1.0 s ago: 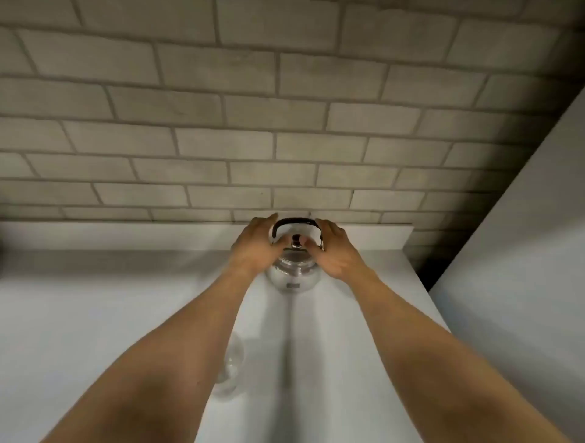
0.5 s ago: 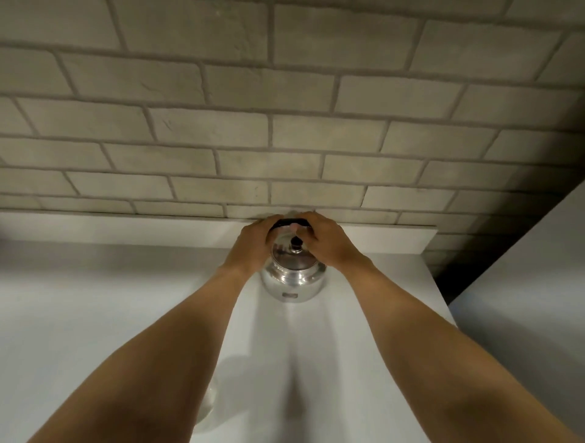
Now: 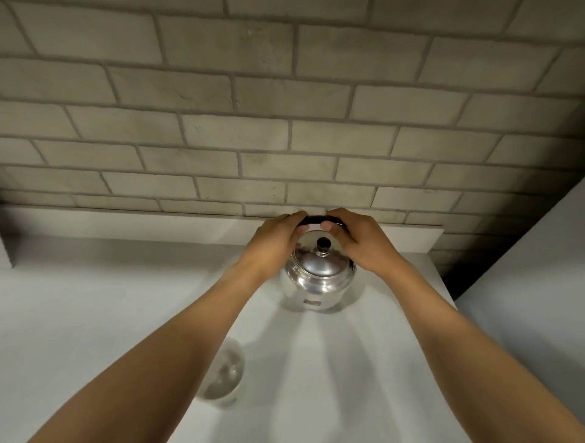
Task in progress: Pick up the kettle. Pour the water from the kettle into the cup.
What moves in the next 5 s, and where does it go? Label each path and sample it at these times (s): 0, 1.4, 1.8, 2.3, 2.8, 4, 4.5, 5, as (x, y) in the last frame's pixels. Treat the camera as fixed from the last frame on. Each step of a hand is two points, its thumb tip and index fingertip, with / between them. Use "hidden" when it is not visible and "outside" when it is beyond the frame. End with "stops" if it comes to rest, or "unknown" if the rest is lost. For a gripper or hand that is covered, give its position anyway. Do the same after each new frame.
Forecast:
silver kettle with black handle: (319, 272) (323, 391) (322, 382) (323, 380) (328, 375) (336, 372) (337, 369) (333, 367)
left hand: (304, 223)/(307, 223) (304, 410)/(302, 362) (294, 400)/(290, 353) (287, 398)/(280, 352) (290, 397)/(281, 351) (292, 398)/(281, 351) (296, 394)/(282, 347) (292, 392)/(275, 344)
right hand: (326, 220)/(321, 222) (265, 333)/(288, 309) (228, 333)/(256, 312) (201, 351)/(234, 324) (199, 349)/(240, 318) (197, 347)/(239, 313) stops

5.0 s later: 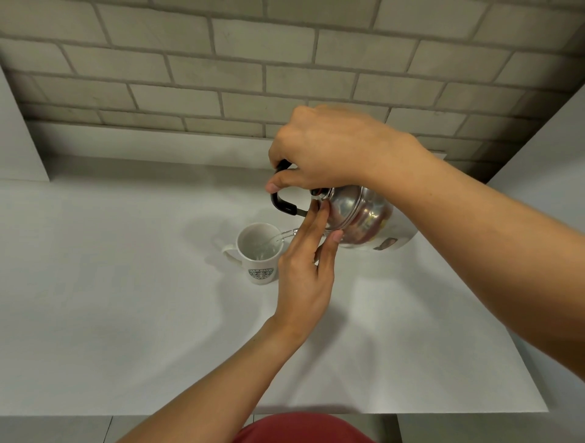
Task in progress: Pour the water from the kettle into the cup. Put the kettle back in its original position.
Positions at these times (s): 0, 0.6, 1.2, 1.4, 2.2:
silver kettle with black handle: (366, 212) (361, 224) (354, 233) (357, 237) (337, 188)
left hand: (333, 232)/(319, 198) (329, 242)/(320, 206) (319, 219)/(309, 220) (334, 194)/(327, 160) (318, 150)/(325, 135)
right hand: (264, 187)/(291, 171) (269, 187)/(292, 176) (343, 172)/(346, 169) (362, 173)/(358, 173) (371, 156)/(361, 148)

